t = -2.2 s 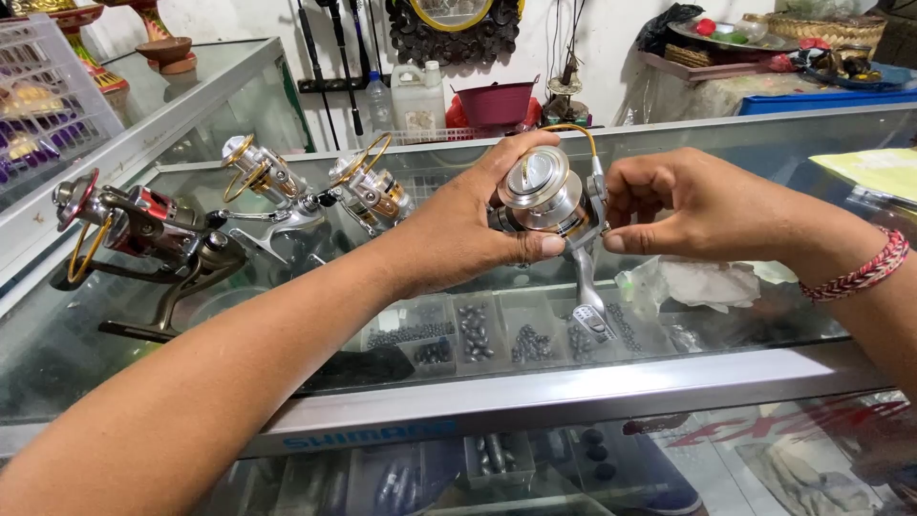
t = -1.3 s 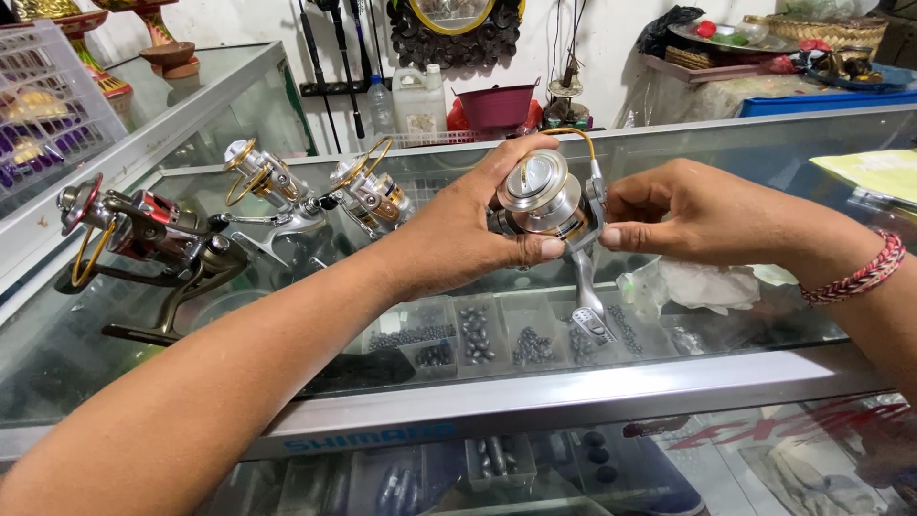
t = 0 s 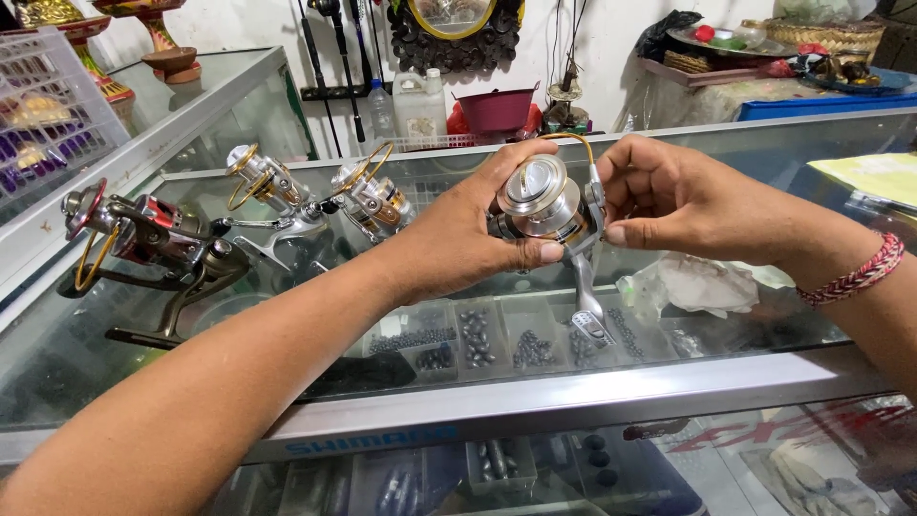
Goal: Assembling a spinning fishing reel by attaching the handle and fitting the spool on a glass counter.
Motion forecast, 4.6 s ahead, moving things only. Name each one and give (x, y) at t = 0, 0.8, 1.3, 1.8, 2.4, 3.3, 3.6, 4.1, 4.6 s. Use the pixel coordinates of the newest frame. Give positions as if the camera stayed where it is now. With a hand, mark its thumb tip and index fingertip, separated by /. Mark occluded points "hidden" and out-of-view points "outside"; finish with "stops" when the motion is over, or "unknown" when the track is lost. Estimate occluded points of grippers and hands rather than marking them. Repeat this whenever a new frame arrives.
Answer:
left hand: (557, 255)/(559, 146) (557, 255)/(559, 144) (557, 255)/(558, 144) (558, 251)/(561, 146) (562, 250)/(553, 144) (521, 193)/(550, 169) (530, 205)/(556, 170) (527, 189)/(544, 171) (498, 159)/(525, 162)
right hand: (607, 236)/(591, 199) (604, 248)/(607, 239) (603, 240)/(594, 206) (598, 253)/(608, 236) (610, 257)/(612, 252) (603, 245)/(572, 162) (591, 249)/(573, 171) (584, 258)/(572, 173) (590, 247)/(577, 170)

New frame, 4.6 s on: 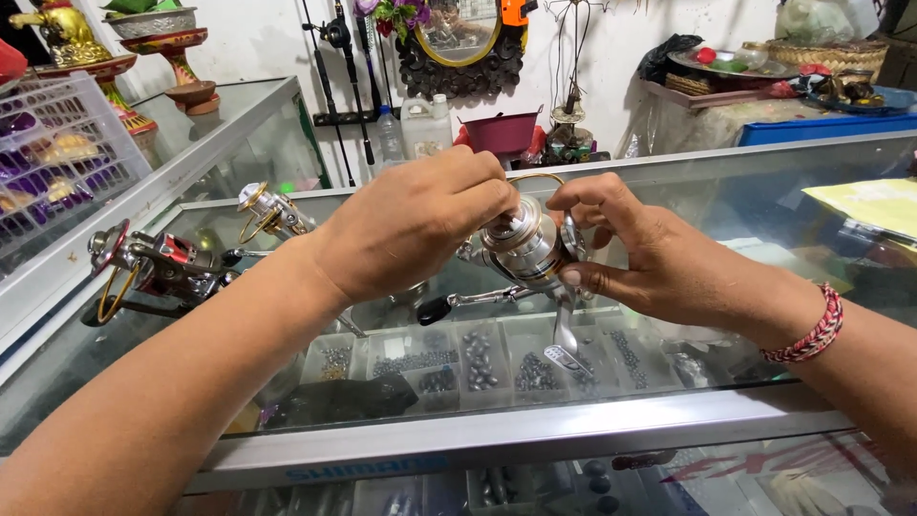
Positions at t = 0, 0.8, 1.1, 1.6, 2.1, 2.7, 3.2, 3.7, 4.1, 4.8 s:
round silver drag knob: (507, 221) (508, 220) (508, 223) (507, 213) (587, 198) (616, 227) (607, 279) (607, 275) (607, 275) (634, 252)
silver crank handle with black grip: (466, 301) (464, 299) (467, 301) (467, 296) (488, 296) (488, 296) (488, 296) (488, 296) hidden hidden
crumpled white tissue: (687, 317) (687, 317) (687, 317) (687, 317) (687, 317) (687, 317) (687, 317) (687, 317) (723, 301) (728, 304)
left hand: (478, 201)/(503, 204) (505, 213)/(512, 215) (505, 210)/(508, 215) (493, 199)/(504, 204) (589, 185)/(570, 188) (608, 244)/(602, 239) unknown
right hand: (569, 280)/(555, 209) (565, 274)/(555, 211) (564, 275)/(555, 211) (563, 274)/(557, 211) (620, 226)/(615, 145) (615, 248)/(601, 224) (611, 288)/(594, 284) (632, 303)/(611, 282) (696, 315)/(679, 301) (621, 266)/(607, 256)

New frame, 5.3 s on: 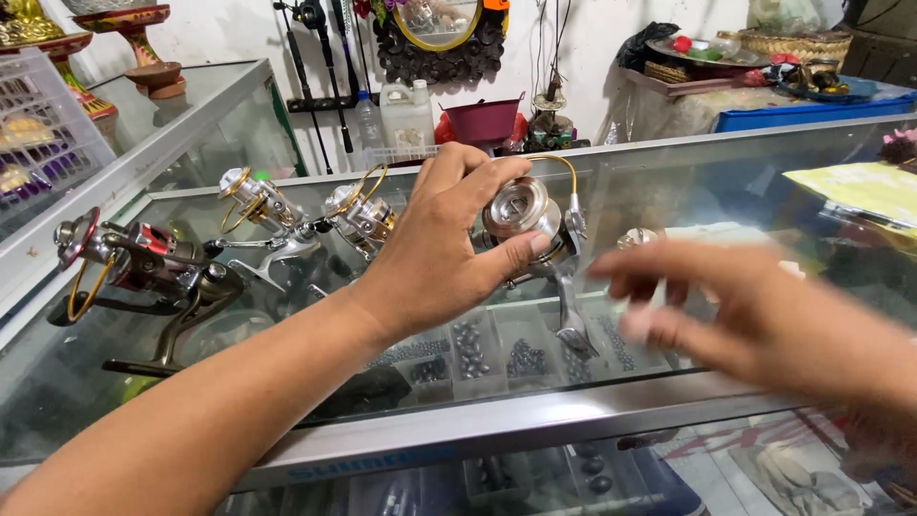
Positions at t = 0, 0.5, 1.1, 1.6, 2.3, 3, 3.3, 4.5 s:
silver spinning reel body with gold bail: (556, 247) (554, 249) (578, 325) (578, 325) (547, 247) (536, 264) (538, 258) (539, 251)
silver and gold spool: (521, 214) (509, 173) (643, 213) (653, 173) (648, 198) stops
silver crank handle with black grip: hidden (478, 301) hidden hidden hidden hidden (507, 292) hidden
left hand: (543, 243)/(534, 165) (527, 175)/(521, 136) (676, 221)/(651, 53) (558, 276)/(533, 159) (534, 278)/(534, 208) (535, 280)/(519, 189) (519, 277)/(515, 199) (521, 279)/(512, 217)
right hand: (624, 332)/(587, 281) (579, 345)/(558, 335) (606, 270)/(588, 131) (625, 204)/(626, 152) (638, 166)/(635, 127) (542, 213)/(540, 241) (519, 203)/(503, 227) (644, 283)/(625, 267)

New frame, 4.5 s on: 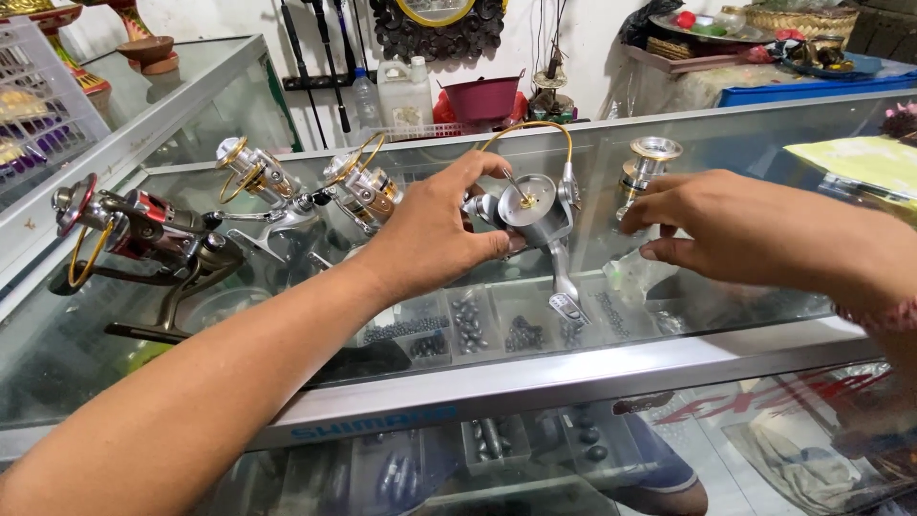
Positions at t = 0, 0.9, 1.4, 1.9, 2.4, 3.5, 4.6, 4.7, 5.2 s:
silver spinning reel body with gold bail: (539, 216) (592, 197) (612, 185) (546, 222) (532, 227) (516, 237) stops
crumpled white tissue: (750, 246) (750, 246) (750, 246) (750, 246) (750, 246) (740, 176) (735, 121) (735, 115) (761, 226)
left hand: (521, 247)/(512, 185) (523, 232)/(512, 214) (481, 224)/(490, 228) (506, 260)/(484, 262) (537, 279)/(536, 194) (537, 273)/(532, 196) (535, 263)/(526, 194) (536, 258)/(525, 190) (542, 269)/(532, 197)
right hand: (643, 252)/(624, 237) (609, 310)/(593, 305) (614, 303)/(611, 305) (598, 341)/(589, 346) (601, 337)/(593, 353) (743, 189)/(720, 157) (658, 176)/(646, 156) (719, 146)/(713, 108) (721, 240)/(713, 203)

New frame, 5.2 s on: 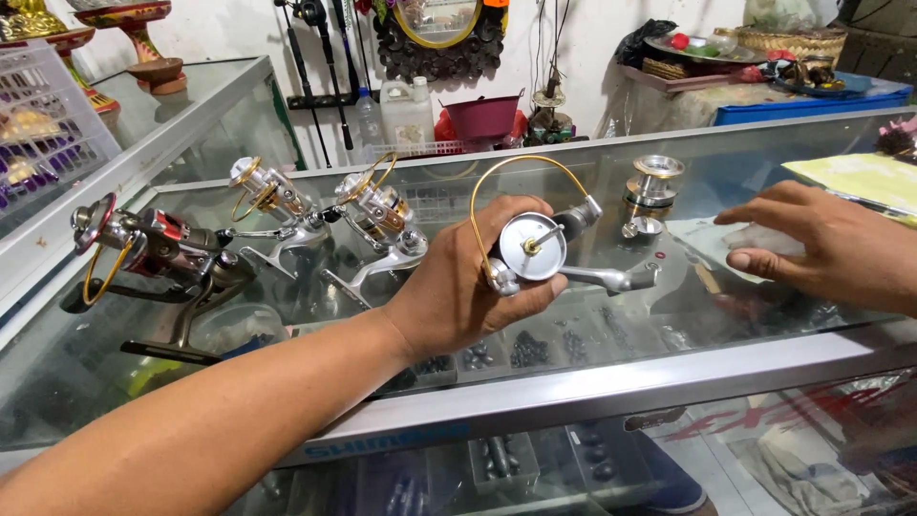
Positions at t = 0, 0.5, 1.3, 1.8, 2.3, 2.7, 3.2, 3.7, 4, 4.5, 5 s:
silver spinning reel body with gold bail: (532, 252) (531, 258) (548, 218) (578, 210) (552, 233) (547, 228) (539, 233) (544, 231) (551, 234) (546, 234) (545, 246)
left hand: (560, 288)/(547, 218) (560, 290)/(549, 221) (559, 270)/(539, 187) (541, 244)/(520, 154) (567, 282)/(548, 159) (574, 274)/(526, 136) (546, 261)/(544, 175) (551, 263)/(549, 189) (558, 267)/(555, 194) (553, 267)/(548, 194) (549, 280)/(556, 207)
right hand: (728, 258)/(718, 221) (595, 266)/(576, 253) (646, 346)/(603, 355) (611, 302)/(599, 313) (616, 333)/(600, 347) (606, 336)/(589, 348) (673, 183)/(645, 165) (647, 159)/(637, 149) (638, 229)/(605, 227) (620, 241)/(617, 253) (667, 164)/(655, 157)

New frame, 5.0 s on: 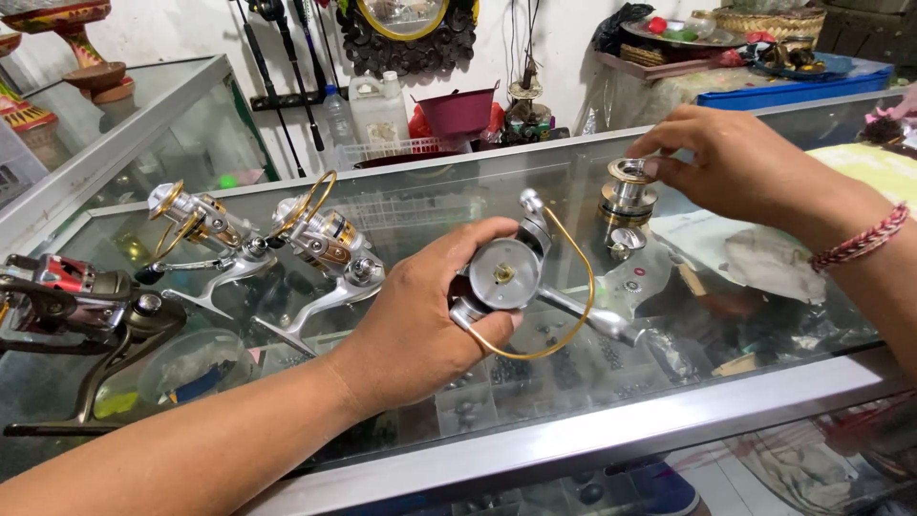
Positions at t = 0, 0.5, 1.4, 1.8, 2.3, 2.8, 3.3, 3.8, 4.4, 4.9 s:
silver spinning reel body with gold bail: (507, 278) (528, 297) (540, 314) (546, 324) (547, 336) (548, 324) (562, 273) (512, 297) (500, 304) (506, 306)
crumpled white tissue: (771, 265) (771, 265) (771, 265) (771, 265) (771, 265) (771, 265) (771, 265) (771, 265) (766, 268) (789, 139)
left hand: (514, 319)/(520, 232) (517, 339)/(540, 260) (487, 330)/(546, 265) (462, 337)/(552, 285) (522, 388)/(556, 290) (463, 325)/(550, 274) (526, 336)/(506, 213) (538, 376)/(539, 256) (531, 365)/(498, 344) (541, 368)/(509, 341)
right hand: (647, 168)/(634, 160) (628, 166)/(620, 149) (668, 390)/(628, 362) (685, 367)/(638, 347) (744, 293)/(706, 256) (675, 380)/(643, 366) (697, 344)/(670, 364) (638, 379)/(614, 393) (765, 292)/(744, 239) (791, 163)/(763, 101)

